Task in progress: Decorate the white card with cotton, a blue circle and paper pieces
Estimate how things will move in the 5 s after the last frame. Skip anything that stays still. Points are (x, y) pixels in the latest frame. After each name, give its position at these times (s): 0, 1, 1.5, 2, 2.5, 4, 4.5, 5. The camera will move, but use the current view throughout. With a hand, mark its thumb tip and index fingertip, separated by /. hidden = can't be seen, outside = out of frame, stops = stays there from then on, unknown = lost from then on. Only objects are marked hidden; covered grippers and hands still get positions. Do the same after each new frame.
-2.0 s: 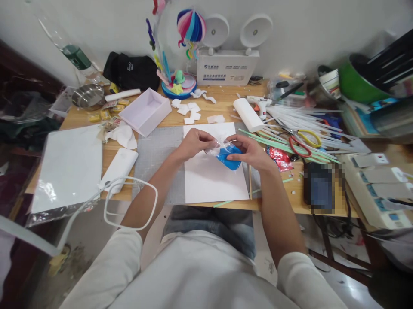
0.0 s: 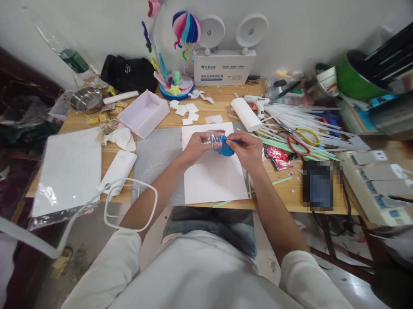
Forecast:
plastic bag of blue clay: (224, 145) (226, 148) (223, 147) (227, 141) (225, 143) (228, 139) (227, 141) (230, 138)
left hand: (225, 146)/(223, 142) (224, 151)/(221, 146) (223, 146)/(217, 150) (227, 147)/(220, 149) (230, 157)/(222, 157) (224, 147)/(219, 152) (225, 146)/(220, 150) (225, 143)/(227, 143)
right hand: (227, 141)/(227, 140) (228, 137)/(228, 137) (228, 136)/(228, 135) (231, 135)/(232, 132) (227, 139)/(227, 137) (234, 136)/(233, 135) (232, 138)/(229, 137) (236, 132)/(235, 133)

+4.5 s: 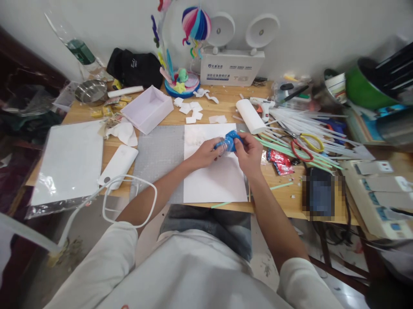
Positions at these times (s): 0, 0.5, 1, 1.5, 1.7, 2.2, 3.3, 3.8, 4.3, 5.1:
plastic bag of blue clay: (230, 142) (233, 139) (238, 137) (248, 135) (247, 135) (242, 136) (240, 137) (274, 151) (268, 161) (270, 166)
small piece of blue clay: hidden (217, 142) (217, 138) (214, 135) (211, 140) (207, 139) (208, 138) (202, 141) (206, 146) hidden
left hand: (227, 146)/(222, 151) (228, 143)/(229, 144) (226, 137)/(223, 145) (217, 128)/(222, 126) (215, 133)/(217, 134) (224, 141)/(222, 136) (221, 135)/(216, 140) (207, 135)/(209, 125) (213, 129)/(212, 118) (205, 154)/(229, 147)
right hand: (235, 139)/(233, 137) (240, 133)/(238, 135) (247, 131)/(247, 135) (255, 131)/(256, 136) (253, 130)/(254, 135) (250, 131)/(248, 135) (251, 133)/(249, 135) (282, 147)/(286, 143) (262, 154)/(265, 144) (193, 174)/(197, 139)

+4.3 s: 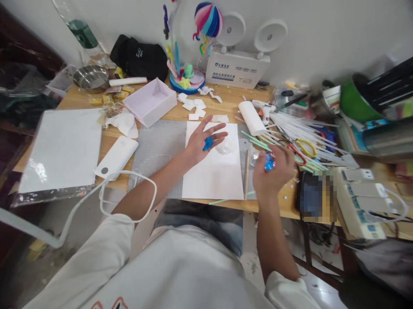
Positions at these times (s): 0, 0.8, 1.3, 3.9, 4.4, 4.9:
left hand: (217, 127)/(215, 117) (209, 151)/(231, 146) unknown
right hand: (262, 154)/(265, 146) (196, 169)/(204, 134) (189, 167)/(199, 133) (182, 188)/(193, 148) (178, 199)/(181, 161) (206, 147)/(199, 145)

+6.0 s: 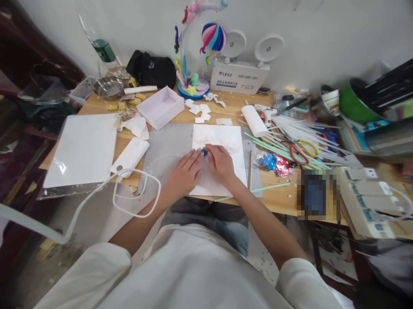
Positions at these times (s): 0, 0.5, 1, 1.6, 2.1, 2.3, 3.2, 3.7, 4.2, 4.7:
small piece of blue clay: (205, 152) hidden hidden hidden hidden hidden hidden (200, 162) (203, 158) (204, 158)
left hand: (200, 171)/(202, 156) (207, 173)/(207, 155) (203, 174)/(204, 159) (201, 183)/(203, 174) (200, 183)/(203, 174) (199, 182)/(203, 174) (199, 183)/(202, 175) (196, 184)/(200, 179) (199, 171)/(200, 158) (196, 173)/(197, 156)
right hand: (207, 154)/(202, 146) (204, 137)/(198, 128) (180, 132)/(179, 121) (172, 147)/(173, 130) (174, 151)/(174, 134) (174, 155)/(172, 138) (174, 161)/(168, 144) (183, 144)/(176, 132) (206, 178)/(207, 157) (208, 173)/(211, 154)

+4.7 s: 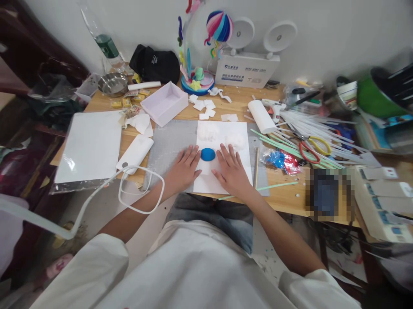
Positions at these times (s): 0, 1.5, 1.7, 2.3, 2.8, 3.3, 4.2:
left hand: (200, 169)/(201, 152) (203, 160)/(207, 146) (204, 157)/(206, 141) (204, 159)/(207, 140) (202, 165)/(203, 153) (203, 177)/(205, 161) (209, 165)/(211, 151)
right hand: (212, 170)/(215, 151) (213, 158)/(213, 144) (210, 156)/(211, 140) (210, 157)/(209, 142) (214, 164)/(213, 150) (217, 171)/(211, 157) (217, 159)/(215, 144)

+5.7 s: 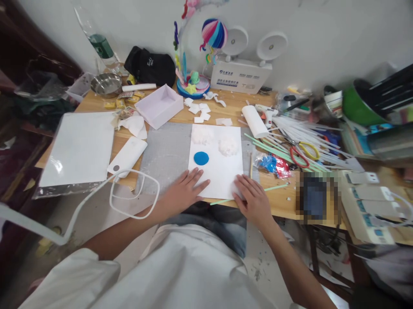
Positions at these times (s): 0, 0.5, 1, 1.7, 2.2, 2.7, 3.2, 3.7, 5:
thin wooden stick: (251, 166) (261, 160) (260, 175) stops
left hand: (202, 197)/(209, 181) (201, 196)/(205, 177) (197, 182)/(200, 168) (205, 178)/(208, 168) (196, 172)/(199, 160) (194, 168)/(199, 153) (195, 170)/(200, 156) (197, 170)/(203, 156) (224, 166)/(225, 142)
right hand: (236, 193)/(235, 181) (250, 181)/(249, 171) (217, 191)/(218, 175) (215, 188)/(217, 174) (208, 170)/(201, 153) (214, 165)/(208, 142) (214, 174)/(206, 151) (212, 168)/(206, 143) (237, 154)/(234, 144)

